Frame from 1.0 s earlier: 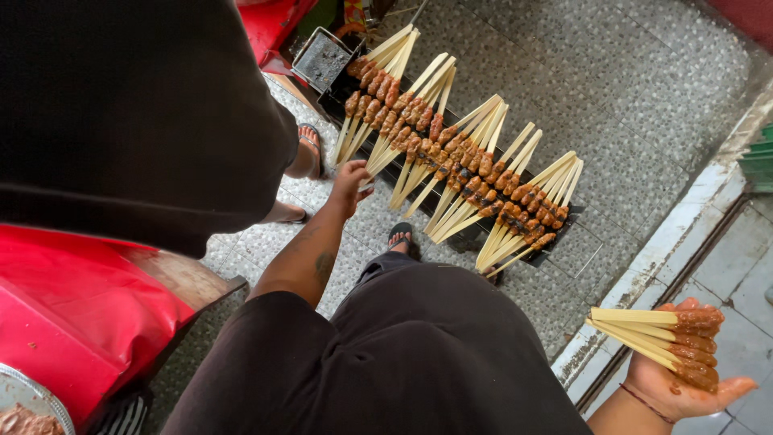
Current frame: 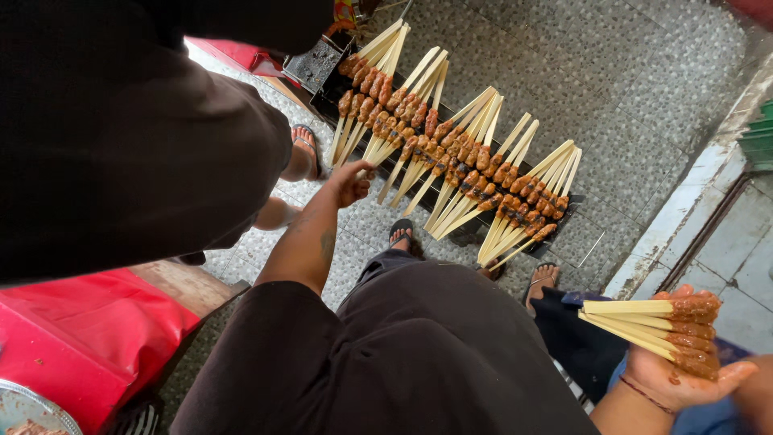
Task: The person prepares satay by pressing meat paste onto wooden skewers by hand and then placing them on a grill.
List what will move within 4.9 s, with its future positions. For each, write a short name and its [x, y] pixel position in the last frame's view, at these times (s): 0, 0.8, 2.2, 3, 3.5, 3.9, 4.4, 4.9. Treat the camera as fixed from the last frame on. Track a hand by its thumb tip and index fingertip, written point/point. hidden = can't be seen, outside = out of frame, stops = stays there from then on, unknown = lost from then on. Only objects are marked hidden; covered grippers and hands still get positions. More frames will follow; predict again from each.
bunch of raw satay skewers: [664, 330] [645, 323] outside outside outside outside outside outside
left hand: [377, 173]/[375, 176] [344, 158]/[329, 135] [405, 300]/[393, 287] [583, 316]/[574, 335] [743, 192]/[725, 175] [712, 146]/[689, 150] [656, 131]/[647, 147] [609, 3]/[598, 10]
right hand: [751, 377]/[710, 310] [733, 366]/[689, 299] outside outside outside outside outside outside

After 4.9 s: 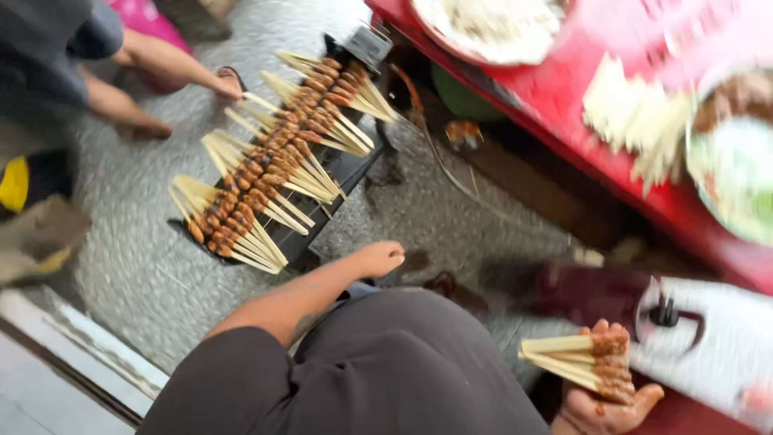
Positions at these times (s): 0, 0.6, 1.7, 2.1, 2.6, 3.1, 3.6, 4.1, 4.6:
bunch of raw satay skewers: [586, 361] [528, 169] [568, 26] [649, 5] outside [506, 11] [465, 74] [469, 82] [509, 50]
bunch of grilled satay skewers: [249, 242] [249, 242] [405, 75] [473, 45] stops
small bunch of grilled satay skewers: [275, 207] [275, 207] [275, 207] [275, 207] [275, 207] [275, 207] [286, 211] [264, 250] [268, 254]
left hand: [403, 266]/[405, 268] [300, 281]/[291, 299] [419, 110]/[422, 126] [474, 67]/[473, 81] [429, 122]/[435, 131] [328, 238]/[318, 263] [313, 213]/[326, 208] [295, 267]/[286, 275] [353, 214]/[341, 227]
right hand: [634, 385]/[642, 366] [585, 140]/[545, 121] outside outside outside outside [500, 5]/[448, 19] [483, 39]/[468, 31] outside/[507, 6]

